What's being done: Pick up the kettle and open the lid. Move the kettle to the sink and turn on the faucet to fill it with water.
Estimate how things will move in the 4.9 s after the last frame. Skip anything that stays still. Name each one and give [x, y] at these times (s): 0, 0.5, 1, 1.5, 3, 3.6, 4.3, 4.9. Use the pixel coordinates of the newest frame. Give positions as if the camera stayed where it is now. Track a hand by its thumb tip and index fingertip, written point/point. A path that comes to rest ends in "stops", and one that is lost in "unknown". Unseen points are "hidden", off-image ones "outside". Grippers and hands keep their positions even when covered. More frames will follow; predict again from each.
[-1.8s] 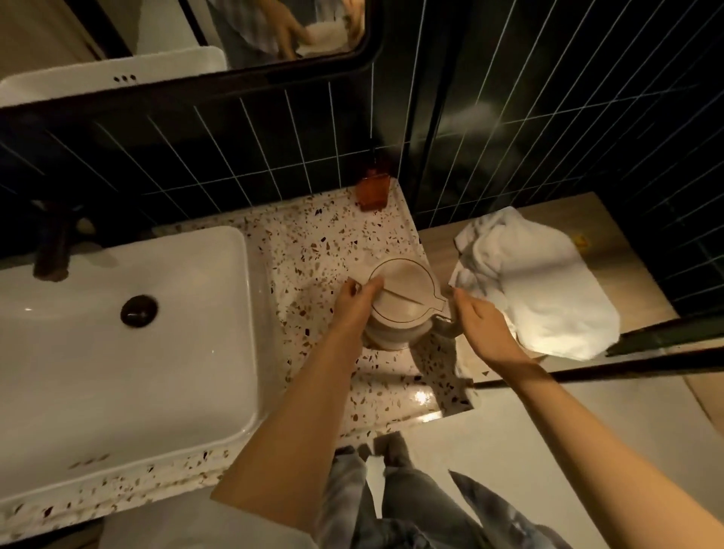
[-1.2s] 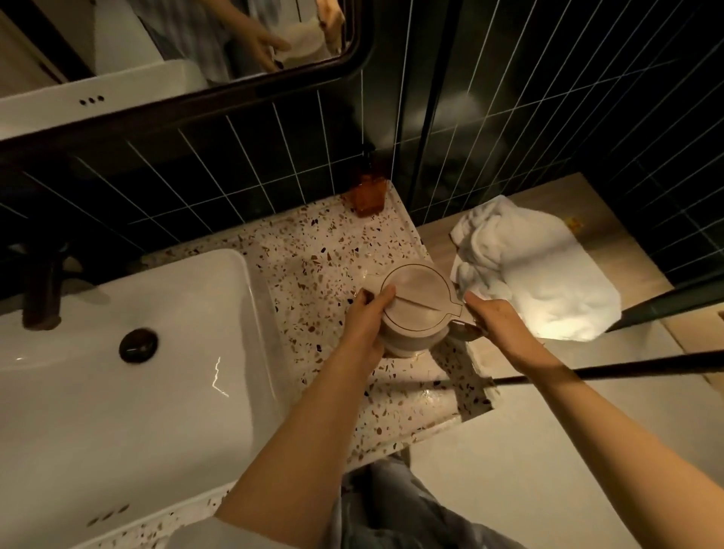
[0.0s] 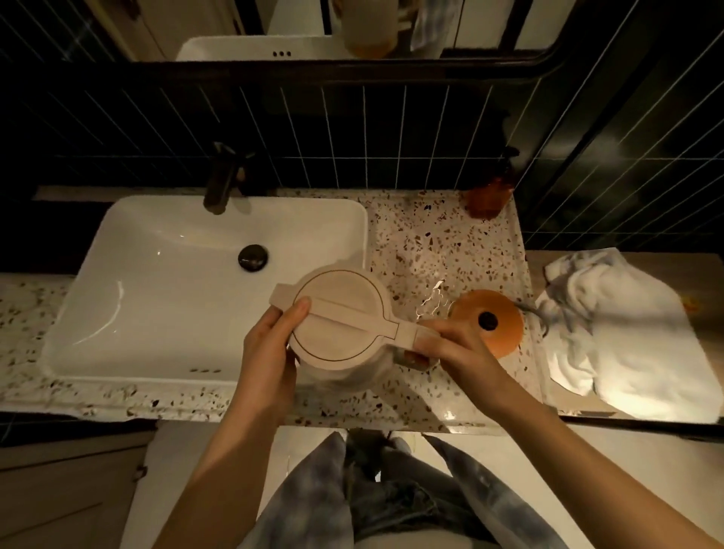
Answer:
beige electric kettle with hinged lid: [342, 327] [322, 338] [321, 334] [321, 337] [331, 340] [248, 291] [221, 257] [229, 239]
left hand: [308, 305]/[312, 287] [290, 316]/[298, 302] [288, 305]/[265, 281] [292, 298]/[303, 295] [299, 309]/[305, 297] [215, 266]/[230, 256] [208, 216]/[223, 223] [219, 216]/[215, 223]
right hand: [413, 341]/[416, 365] [393, 357]/[384, 372] [388, 347]/[391, 381] [390, 350]/[400, 380] [397, 329]/[407, 374] [303, 267]/[304, 305] [261, 226]/[256, 241] [275, 219]/[267, 237]

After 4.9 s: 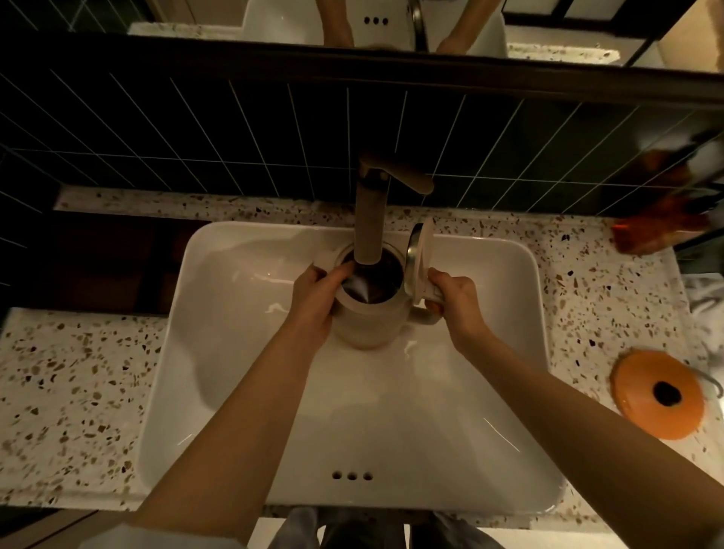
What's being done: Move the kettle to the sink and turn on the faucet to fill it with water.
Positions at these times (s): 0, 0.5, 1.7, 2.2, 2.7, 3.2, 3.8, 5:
left hand: [357, 265]/[347, 272] [371, 193]/[350, 151] [321, 230]/[304, 211] [340, 266]/[328, 255] [341, 266]/[342, 259] stops

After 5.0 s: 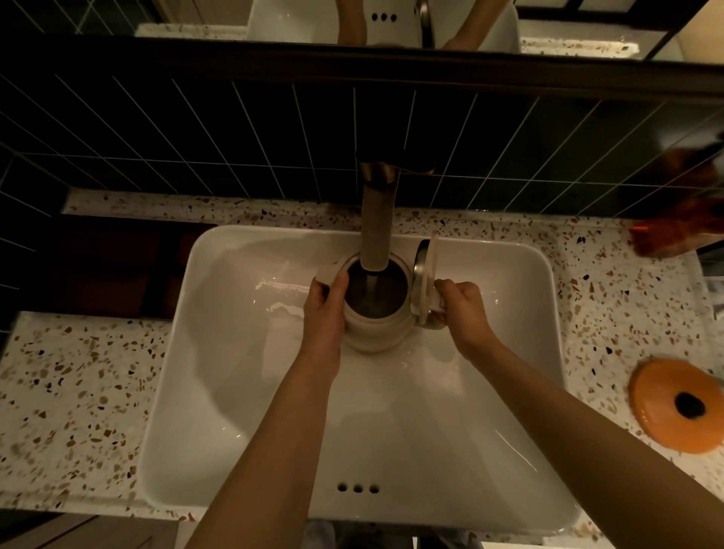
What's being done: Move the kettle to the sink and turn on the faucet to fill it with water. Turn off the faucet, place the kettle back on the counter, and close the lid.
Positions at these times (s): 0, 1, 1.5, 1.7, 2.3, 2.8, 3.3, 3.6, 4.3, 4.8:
beige electric kettle with hinged lid: [377, 302] [377, 301] [375, 302] [374, 301] [376, 304] [376, 305] [372, 303] [379, 311] [505, 404] outside
dark metal faucet lever: [399, 164] [399, 164] [399, 164] [399, 164] [407, 166] [407, 176] [406, 184] stops
left hand: [346, 271]/[345, 267] [341, 272]/[344, 267] [342, 269]/[344, 265] [331, 240]/[314, 222] [406, 215]/[415, 161] [419, 230]/[426, 187] [312, 265]/[327, 263] [322, 278]/[351, 274] [450, 365]/[457, 355] [660, 531]/[622, 477]
right hand: [438, 284]/[425, 306] [436, 286]/[419, 308] [428, 282]/[426, 311] [428, 276]/[433, 316] [429, 275]/[432, 314] [428, 273]/[429, 312] [427, 280]/[420, 310] [434, 289]/[426, 320] [607, 397]/[588, 435] outside

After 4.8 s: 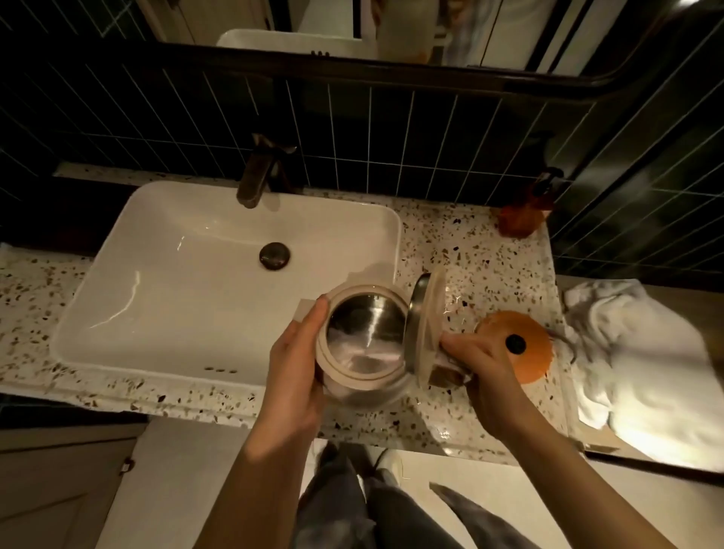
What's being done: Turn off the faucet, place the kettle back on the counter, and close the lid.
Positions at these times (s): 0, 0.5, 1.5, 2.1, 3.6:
beige electric kettle with hinged lid: [366, 343] [371, 356] [378, 361] [364, 355] [564, 324]
left hand: [327, 304]/[344, 302] [337, 318]/[335, 304] [375, 344]/[381, 300] [350, 337]/[298, 288] [555, 309]/[532, 288]
right hand: [439, 339]/[444, 378] [447, 355]/[434, 394] [461, 344]/[438, 388] [441, 340]/[425, 381] [632, 329]/[613, 367]

